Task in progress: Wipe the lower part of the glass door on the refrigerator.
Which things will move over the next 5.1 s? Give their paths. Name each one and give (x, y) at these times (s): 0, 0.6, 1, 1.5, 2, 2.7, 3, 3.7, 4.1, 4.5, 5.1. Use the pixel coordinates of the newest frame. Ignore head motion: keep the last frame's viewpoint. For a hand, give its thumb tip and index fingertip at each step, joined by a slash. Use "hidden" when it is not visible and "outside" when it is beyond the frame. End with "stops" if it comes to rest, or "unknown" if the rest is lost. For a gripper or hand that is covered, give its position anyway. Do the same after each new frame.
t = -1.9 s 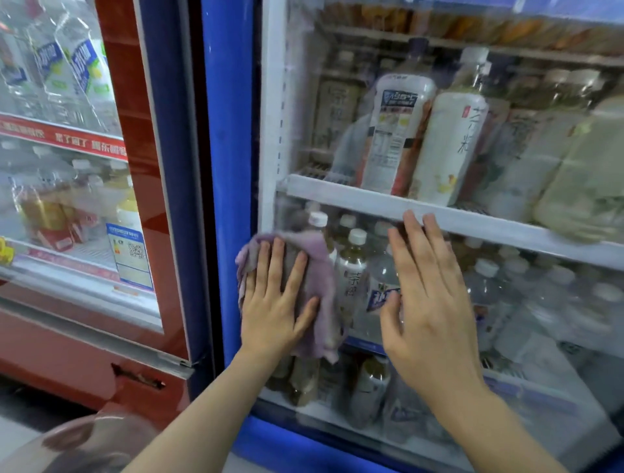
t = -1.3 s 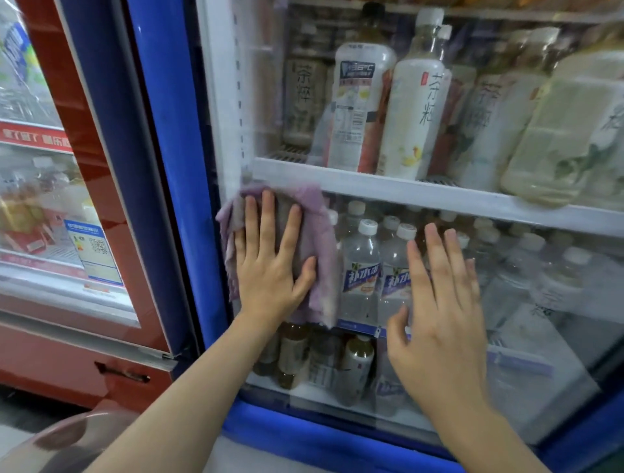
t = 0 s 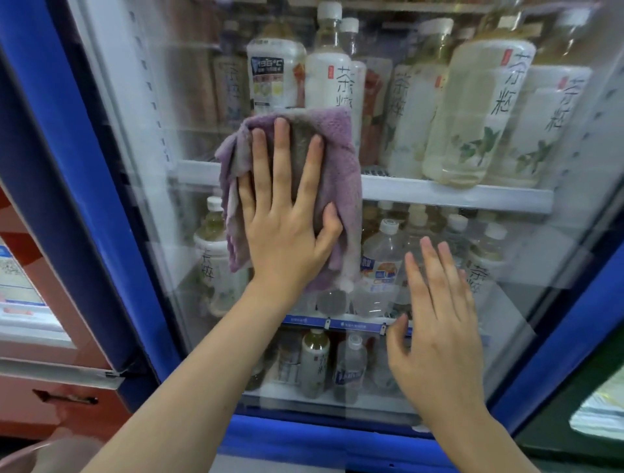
purple cleaning rag: (291, 193) (340, 225) (352, 281) (443, 179) (445, 266) (487, 284) (593, 168) (543, 282) (532, 280) (520, 308) (504, 283)
left hand: (329, 191)/(308, 132) (369, 229)/(371, 170) (376, 289)/(388, 243) (475, 183)/(497, 112) (466, 280)/(493, 229) (512, 299)/(542, 250) (621, 195)/outside (535, 306)/(556, 251) (432, 348)/(453, 291) (380, 342)/(400, 288) (352, 341)/(361, 284)
right hand: (412, 313)/(415, 253) (436, 317)/(444, 256) (440, 327)/(453, 257) (509, 323)/(518, 257) (583, 323)/outside (608, 320)/outside outside outside/(619, 287) (503, 277)/(532, 238) (472, 302)/(513, 267) (454, 286)/(495, 252)

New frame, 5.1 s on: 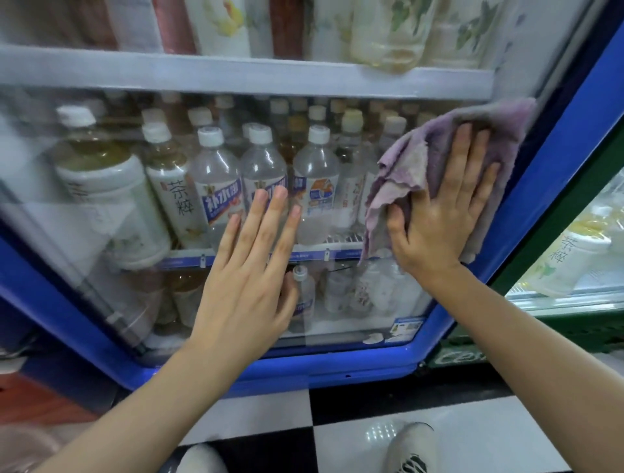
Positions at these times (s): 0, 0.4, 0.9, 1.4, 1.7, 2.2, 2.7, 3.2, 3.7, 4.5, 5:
purple cleaning rag: (444, 178) (386, 258) (358, 263) (378, 184) (346, 275) (302, 188) (271, 212) (268, 282) (214, 184) (174, 214) (116, 183)
left hand: (285, 269)/(286, 201) (279, 267)/(283, 202) (273, 270)/(280, 205) (275, 270)/(281, 208) (252, 277)/(252, 214) (174, 290)/(164, 226) (157, 287)/(146, 221) (155, 288)/(145, 223) (112, 286)/(87, 217) (84, 287)/(43, 220) (24, 291)/outside
right hand: (393, 192)/(434, 139) (348, 272)/(344, 239) (330, 276)/(324, 245) (337, 190)/(348, 138) (324, 291)/(309, 260) (262, 204)/(257, 147) (243, 231)/(222, 179) (258, 300)/(221, 273) (184, 203)/(153, 146) (151, 237)/(109, 186) (99, 212)/(34, 144)

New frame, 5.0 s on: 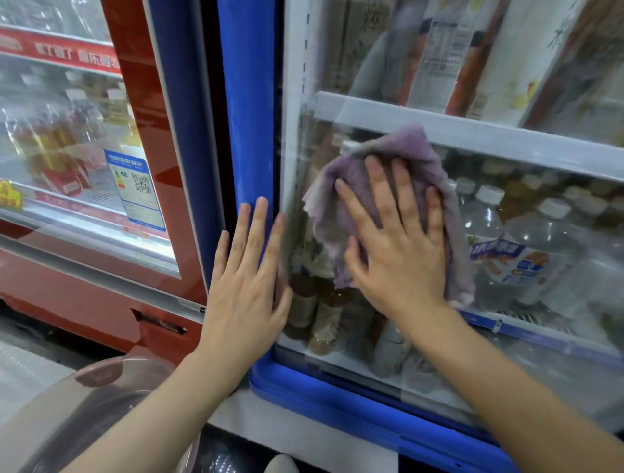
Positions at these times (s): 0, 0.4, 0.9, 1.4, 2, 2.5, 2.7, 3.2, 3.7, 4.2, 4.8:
purple cleaning rag: (388, 213) (345, 284) (328, 191) (313, 264) (313, 276) (340, 303) (361, 290) (377, 322) (364, 347) (459, 311) (546, 319)
left hand: (282, 275)/(275, 213) (252, 277)/(250, 213) (235, 266)/(224, 202) (262, 280)/(267, 233) (337, 289)/(331, 245) (358, 325)/(380, 292) (387, 317)/(405, 276) (393, 346)/(421, 313) (369, 370)/(399, 343) (478, 337)/(510, 296) (563, 349)/(612, 306)
right hand: (354, 230)/(352, 171) (326, 298)/(312, 252) (294, 204)/(289, 143) (285, 278)/(290, 233) (425, 370)/(409, 316) (476, 410)/(472, 346) (481, 408)/(479, 344) (492, 403)/(496, 340) (491, 404)/(494, 341) (564, 446)/(577, 381) (570, 454)/(579, 388)

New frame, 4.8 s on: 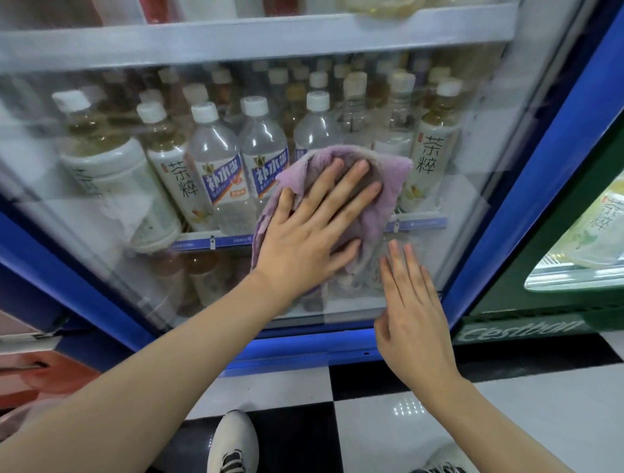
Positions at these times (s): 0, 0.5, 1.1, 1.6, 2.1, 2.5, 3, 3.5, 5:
purple cleaning rag: (330, 213) (324, 285) (369, 271) (435, 227) (448, 243) (445, 238) (406, 292) (389, 255) (267, 263)
left hand: (356, 232)/(365, 180) (332, 297)/(355, 271) (379, 285)/(409, 255) (448, 234)/(477, 192) (430, 269)/(453, 226) (350, 308)/(378, 259) (295, 325)/(313, 279) (291, 321)/(308, 275) (204, 345)/(206, 293)
right hand: (395, 314)/(390, 259) (435, 316)/(435, 264) (489, 296)/(507, 239) (494, 290)/(509, 238) (488, 300)/(480, 258) (414, 260)/(439, 220) (391, 306)/(379, 284) (368, 272)/(367, 245) (263, 279)/(238, 257)

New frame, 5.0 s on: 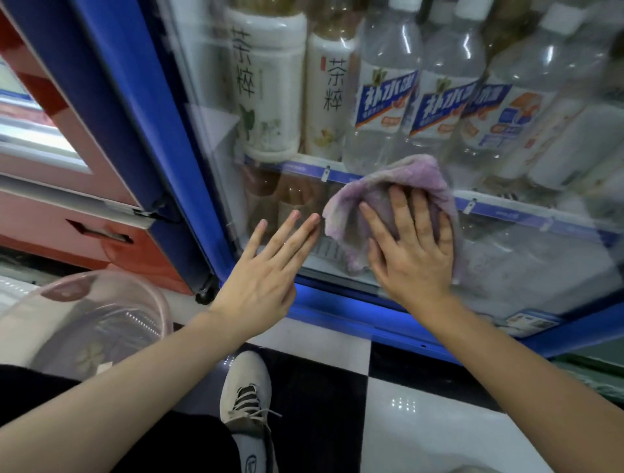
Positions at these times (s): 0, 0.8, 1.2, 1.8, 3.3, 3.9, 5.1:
purple cleaning rag: (392, 215) (324, 196) (315, 251) (259, 222) (306, 258) (364, 265) (439, 300)
left hand: (288, 277)/(310, 224) (212, 266)/(216, 208) (192, 266)/(189, 207) (199, 267)/(193, 214) (310, 273)/(324, 250) (370, 277)/(398, 257) (447, 313)/(489, 298)
right hand: (373, 232)/(369, 196) (315, 220)/(297, 178) (319, 263)/(288, 232) (256, 248)/(231, 207) (439, 328)/(435, 275) (458, 329)/(465, 274) (554, 347)/(563, 293)

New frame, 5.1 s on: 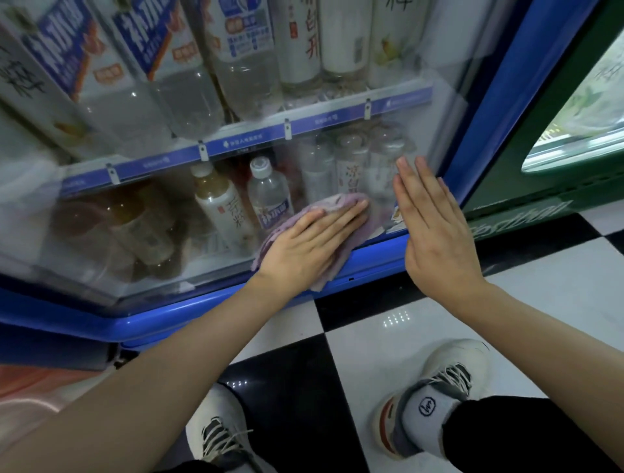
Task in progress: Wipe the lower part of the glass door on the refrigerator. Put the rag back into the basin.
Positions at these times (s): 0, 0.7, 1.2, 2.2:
purple cleaning rag: (322, 237) (367, 233) (358, 240) outside
left hand: (336, 245)/(361, 210) (365, 237)/(385, 206) (307, 263)/(325, 226) outside
right hand: (426, 223)/(406, 171) (407, 218)/(415, 203) (398, 218)/(381, 198) (7, 471)/(3, 467)

